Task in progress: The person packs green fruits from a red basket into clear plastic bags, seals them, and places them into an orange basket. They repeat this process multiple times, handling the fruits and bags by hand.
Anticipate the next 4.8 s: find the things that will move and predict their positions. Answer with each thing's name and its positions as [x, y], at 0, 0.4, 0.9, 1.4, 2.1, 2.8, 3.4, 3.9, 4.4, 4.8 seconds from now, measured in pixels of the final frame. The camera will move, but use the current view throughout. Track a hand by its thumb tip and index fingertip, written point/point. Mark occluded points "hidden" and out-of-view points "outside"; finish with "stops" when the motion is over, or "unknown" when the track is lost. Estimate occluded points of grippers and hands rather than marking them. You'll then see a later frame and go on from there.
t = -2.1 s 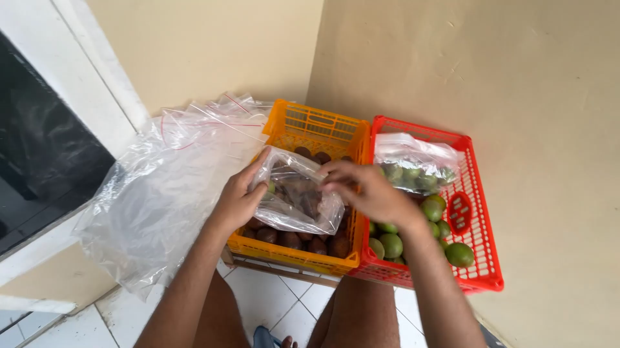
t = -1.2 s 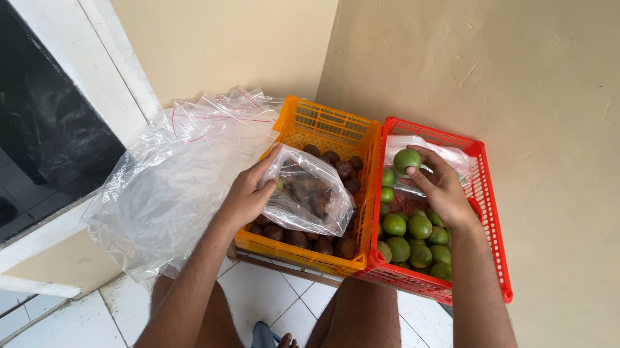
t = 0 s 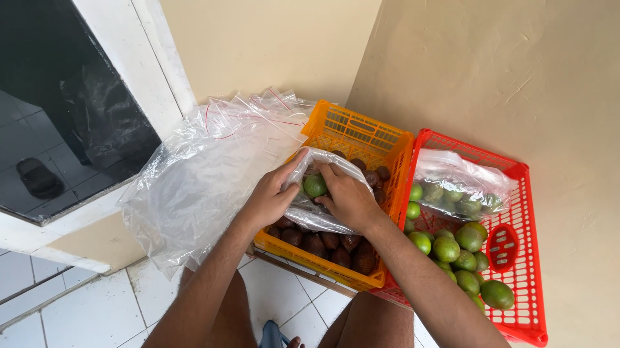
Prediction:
round green fruit: [413, 210] [413, 210] [413, 210] [413, 210] [413, 210] [416, 211] [328, 183] [336, 186] [338, 184] [338, 196]
left hand: [295, 191]/[308, 151] [298, 185]/[308, 151] [297, 187]/[309, 152] [297, 189]/[309, 152] [300, 201]/[319, 169] [302, 199]/[320, 162] [294, 193]/[308, 152] stops
right hand: [319, 201]/[315, 169] [321, 201]/[314, 175] [321, 198]/[312, 177] [320, 196]/[313, 173] [444, 258]/[447, 234] [412, 216]/[406, 210] [326, 201]/[333, 167] [344, 197]/[335, 176] [344, 195]/[337, 176] [363, 164]/[357, 159]

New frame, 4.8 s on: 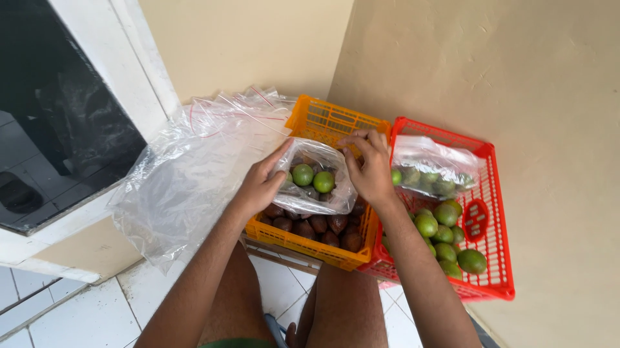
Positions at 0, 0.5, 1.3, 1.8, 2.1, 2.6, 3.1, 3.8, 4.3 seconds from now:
round green fruit: hidden hidden [447, 250] [446, 253] [459, 221] [325, 179] [342, 180] [350, 183] [353, 185]
left hand: [279, 181]/[293, 144] [284, 186]/[304, 152] [284, 184]/[302, 150] [282, 185]/[301, 152] [283, 184]/[301, 149] [279, 180]/[296, 140] [282, 186]/[298, 141] [287, 193]/[307, 159] [286, 193]/[308, 157]
right hand: [345, 150]/[340, 145] [450, 231]/[446, 214] [435, 246]/[434, 236] [423, 255]/[430, 244] [457, 230]/[465, 211] [321, 182]/[318, 165] [345, 192]/[338, 174] [445, 229]/[440, 216] [444, 241]/[442, 232]

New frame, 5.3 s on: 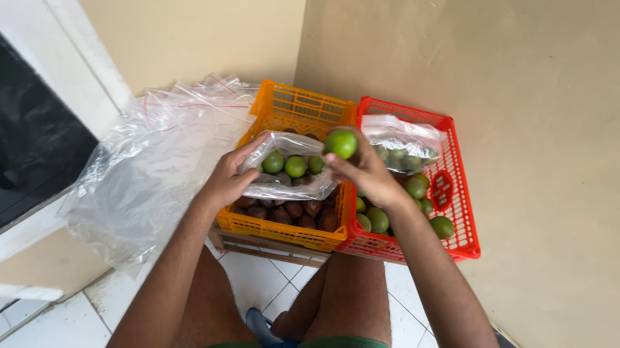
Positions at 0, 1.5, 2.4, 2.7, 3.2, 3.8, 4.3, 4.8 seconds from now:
clear zip bag with green fruit: [289, 168] [274, 167] [287, 168] [288, 166] [285, 169] [291, 169] [290, 158] [289, 167]
round green fruit: [273, 162] [266, 166] [263, 172] [263, 175] [262, 174] [264, 174] [266, 173] [265, 181]
round green fruit: [295, 166] [290, 169] [288, 178] [287, 174] [288, 173] [292, 172] [294, 172] [292, 178]
round green fruit: [316, 164] [311, 167] [309, 174] [308, 177] [311, 175] [320, 178] [319, 179] [320, 187]
round green fruit: [340, 144] [242, 170] [240, 188] [239, 190] [235, 193] [244, 191] [241, 191] hidden
left hand: [252, 176]/[268, 136] [222, 172]/[228, 132] [221, 144]/[215, 140] [244, 152]/[243, 149] [230, 158]/[233, 153] [217, 142]/[210, 137] [216, 137]/[217, 126] [197, 141]/[204, 141]
right hand: [328, 156]/[331, 127] [329, 163]/[326, 155] [352, 168]/[344, 152] [345, 161]/[344, 144] [332, 164]/[330, 143] [338, 173]/[340, 164] [362, 145]/[362, 137] [366, 152]/[362, 142]

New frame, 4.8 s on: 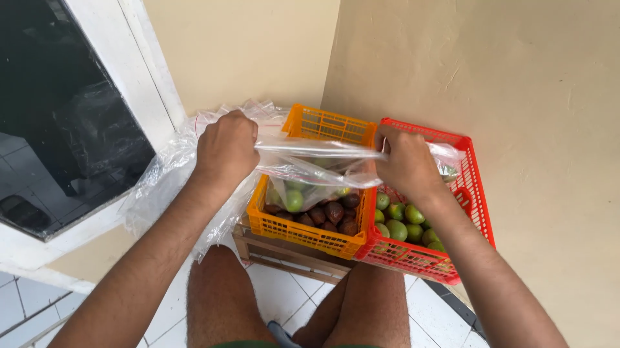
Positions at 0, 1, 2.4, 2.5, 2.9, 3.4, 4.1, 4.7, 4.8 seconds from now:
clear zip bag with green fruit: [316, 172] [316, 173] [322, 156] [320, 156] [324, 162] [324, 162] [330, 140] stops
left hand: [242, 147]/[247, 148] [252, 151]/[255, 147] [243, 121]/[244, 112] [243, 117]/[241, 113] [239, 122]/[256, 137] [235, 123]/[225, 122] [251, 73]/[256, 77] [245, 79]/[259, 81] [248, 89]/[258, 80]
right hand: [384, 162]/[381, 153] [380, 159]/[367, 139] [414, 140]/[399, 128] [407, 143]/[397, 129] [420, 142]/[401, 124] [425, 147]/[426, 138] [442, 108]/[454, 103] [404, 150]/[440, 91] [361, 182]/[379, 150]

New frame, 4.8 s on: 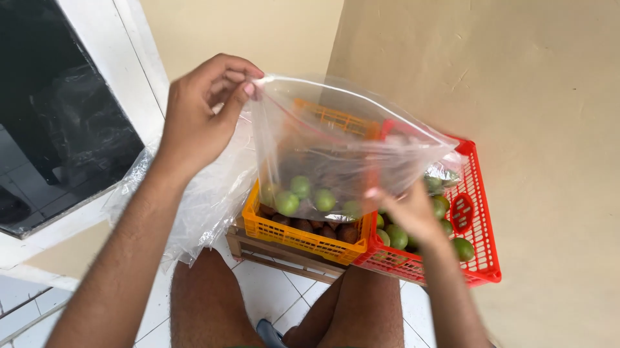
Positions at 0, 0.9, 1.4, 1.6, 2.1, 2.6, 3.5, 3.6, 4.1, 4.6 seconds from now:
clear zip bag with green fruit: [334, 150] [333, 197] [332, 169] [337, 174] [319, 170] [317, 178] [324, 190] [325, 189] [316, 201] [315, 203]
round green fruit: [300, 187] [295, 192] [293, 194] [293, 192] [286, 201] [277, 204] hidden hidden hidden hidden
round green fruit: [324, 200] [315, 212] [311, 217] [312, 217] [308, 220] [304, 223] [299, 226] stops
round green fruit: [352, 209] hidden hidden hidden [339, 203] [333, 207] hidden hidden hidden hidden
round green fruit: [269, 194] [270, 199] [270, 201] [270, 200] [262, 211] hidden hidden hidden hidden hidden
left hand: [249, 87]/[261, 77] [301, 193]/[311, 185] [282, 162]/[269, 147] [285, 162]/[270, 144] [253, 143]/[247, 135] [268, 154]/[269, 143] [296, 169]/[301, 157] [296, 172]/[298, 164] [294, 175]/[295, 163] [286, 173]/[288, 166]
right hand: [367, 191]/[386, 155] [319, 191]/[341, 181] [407, 173]/[407, 165] [407, 171]/[426, 145] [398, 176]/[434, 133] [402, 153]/[408, 156] [296, 178]/[299, 168] [299, 178]/[301, 169] [332, 181]/[327, 163] [323, 170]/[317, 169]

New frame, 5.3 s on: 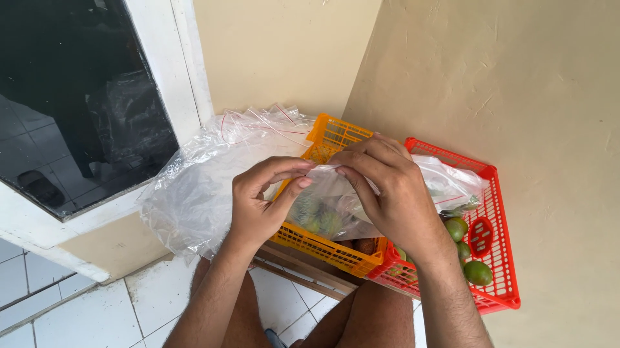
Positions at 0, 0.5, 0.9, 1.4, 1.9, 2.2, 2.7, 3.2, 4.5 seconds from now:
clear zip bag with green fruit: [339, 203] [329, 204] [327, 204] [338, 201] [339, 200] [339, 197] [341, 197] [329, 204] [355, 198]
round green fruit: [329, 223] [330, 223] [331, 224] [332, 224] [331, 225] [332, 224] [333, 223] hidden [342, 223]
round green fruit: hidden hidden hidden hidden [363, 211] [362, 210] [362, 210] hidden [364, 234]
left hand: [310, 179]/[310, 166] [300, 168]/[306, 167] [301, 167]/[307, 167] [295, 162]/[300, 165] [287, 161]/[292, 163] [277, 154]/[282, 158] [285, 216]/[279, 140] [381, 233]/[374, 208] [317, 154]/[319, 155]
right hand: [339, 168]/[331, 163] [315, 175]/[315, 166] [322, 166]/[321, 161] [337, 165]/[337, 165] [355, 168]/[353, 164] [365, 169]/[366, 163] [381, 167]/[381, 166] [340, 186]/[333, 185] [430, 174]/[429, 175]

